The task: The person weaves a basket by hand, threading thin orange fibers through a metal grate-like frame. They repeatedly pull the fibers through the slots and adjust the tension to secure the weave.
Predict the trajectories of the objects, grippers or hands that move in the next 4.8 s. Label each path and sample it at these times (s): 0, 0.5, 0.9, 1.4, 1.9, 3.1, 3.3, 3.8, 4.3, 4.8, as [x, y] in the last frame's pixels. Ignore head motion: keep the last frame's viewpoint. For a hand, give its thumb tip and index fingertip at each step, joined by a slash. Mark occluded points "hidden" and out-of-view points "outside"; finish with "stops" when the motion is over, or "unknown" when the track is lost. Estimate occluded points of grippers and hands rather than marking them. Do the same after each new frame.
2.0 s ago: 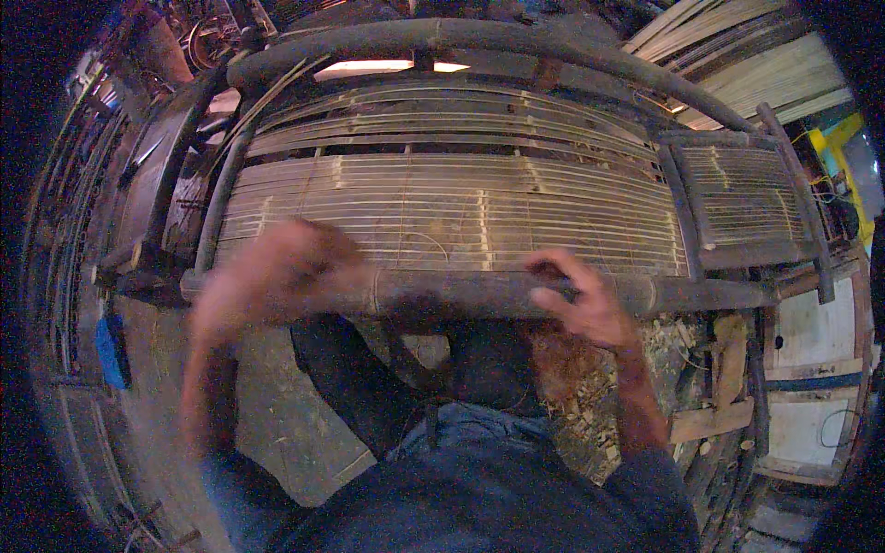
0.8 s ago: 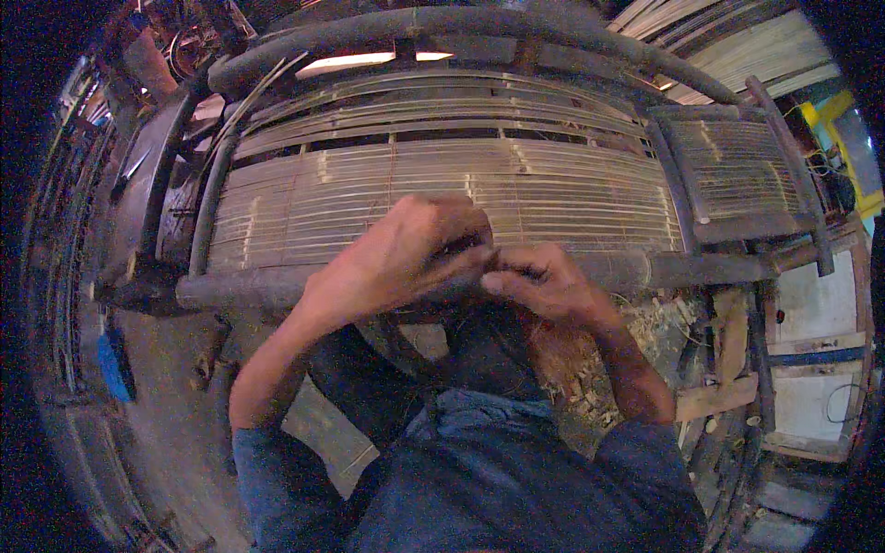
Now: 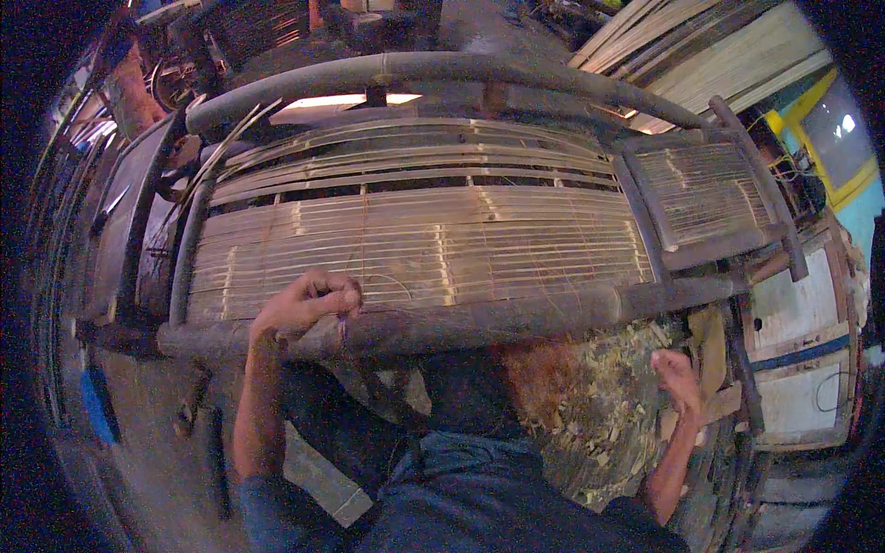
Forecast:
thin orange fiber strand: [344, 326] [381, 295] [439, 321] [442, 325] [380, 300] [446, 328] [451, 324] [452, 325] [447, 328] [434, 342]
left hand: [351, 294]/[354, 309] [351, 262]/[370, 257] [436, 325]/[441, 315] [441, 334]/[437, 328] [346, 304]/[343, 294] [440, 329]/[435, 333] [442, 330]/[439, 335] [445, 333]/[444, 338] [447, 335]/[444, 340] [426, 320]/[418, 305]
right hand: [654, 353]/[653, 368] [539, 346]/[539, 332] [440, 314]/[446, 299] [446, 320]/[446, 308] [558, 316]/[559, 322] [452, 314]/[456, 317] [458, 309]/[456, 311] [467, 306]/[461, 307] [455, 316]/[453, 313] [458, 315]/[455, 311]

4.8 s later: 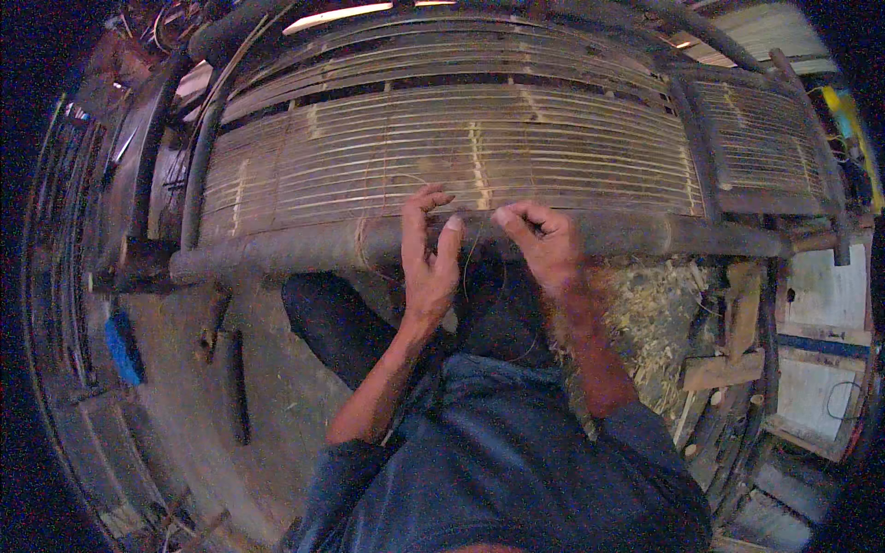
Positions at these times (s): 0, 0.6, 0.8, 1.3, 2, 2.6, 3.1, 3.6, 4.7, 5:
thin orange fiber strand: [473, 246] [507, 226] [504, 227] [558, 198] [603, 166] [592, 136] [577, 151] [537, 194] [532, 217] [321, 208]
left hand: [465, 219]/[458, 202] [493, 249]/[497, 256] [489, 256]/[491, 265] [468, 230]/[471, 241] [548, 176]/[536, 189] [584, 138]/[583, 137] [572, 142]/[568, 147] [531, 171]/[537, 185] [519, 217]/[523, 200] [133, 229]/[129, 201]
right hand: [503, 218]/[499, 214] [522, 191]/[522, 196] [515, 190]/[517, 193] [648, 161]/[656, 168] [678, 139]/[675, 137] [606, 135]/[598, 108] [628, 143]/[641, 105] [648, 199]/[689, 168] [607, 217]/[634, 176] [710, 157]/[715, 132]

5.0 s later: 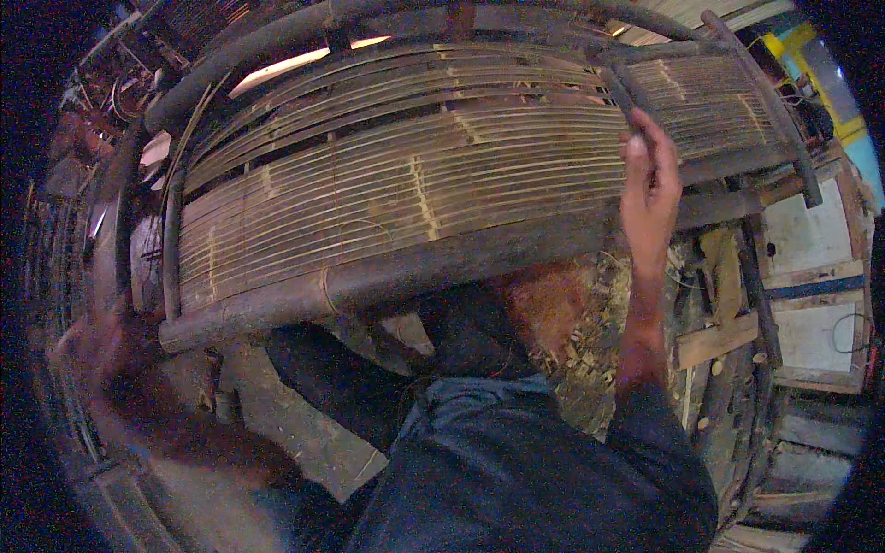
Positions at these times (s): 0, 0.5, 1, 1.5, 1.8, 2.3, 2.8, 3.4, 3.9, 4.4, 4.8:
thin orange fiber strand: [277, 274] [242, 304] [216, 330] [394, 202] [706, 181] [659, 242] hidden hidden hidden hidden hidden
right hand: [635, 142]/[638, 115] [438, 181]/[451, 127] [462, 184]/[470, 168] [619, 174]/[616, 176] [801, 261]/[794, 248] [721, 324]/[719, 323] [493, 107]/[493, 93] [471, 105]/[470, 99] [482, 116]/[491, 112] [478, 114]/[477, 105] [487, 130]/[483, 123]

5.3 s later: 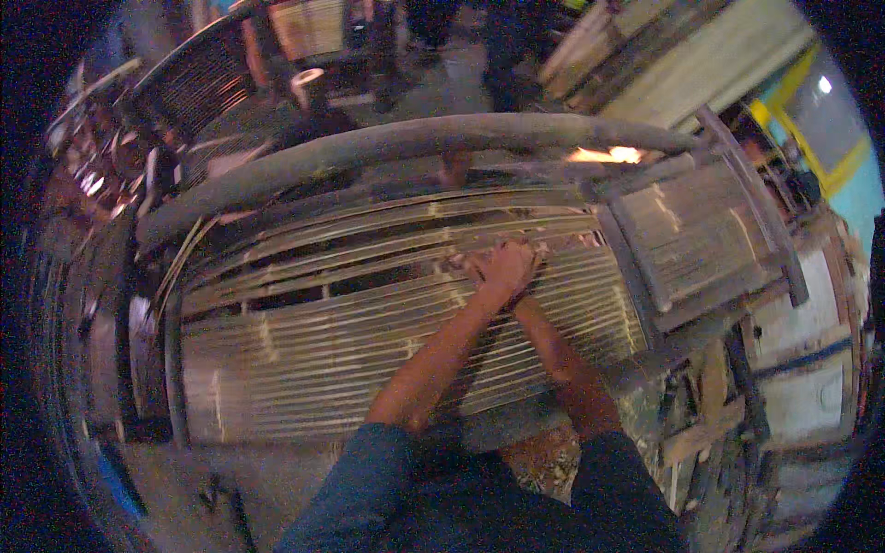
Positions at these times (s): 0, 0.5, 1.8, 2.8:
left hand: [521, 253]/[517, 249] [424, 279]/[415, 278] [452, 273]/[445, 266] [449, 277]/[442, 270]
right hand: [483, 275]/[479, 267] [484, 263]/[485, 256] [481, 268]/[484, 260] [463, 284]/[467, 287]

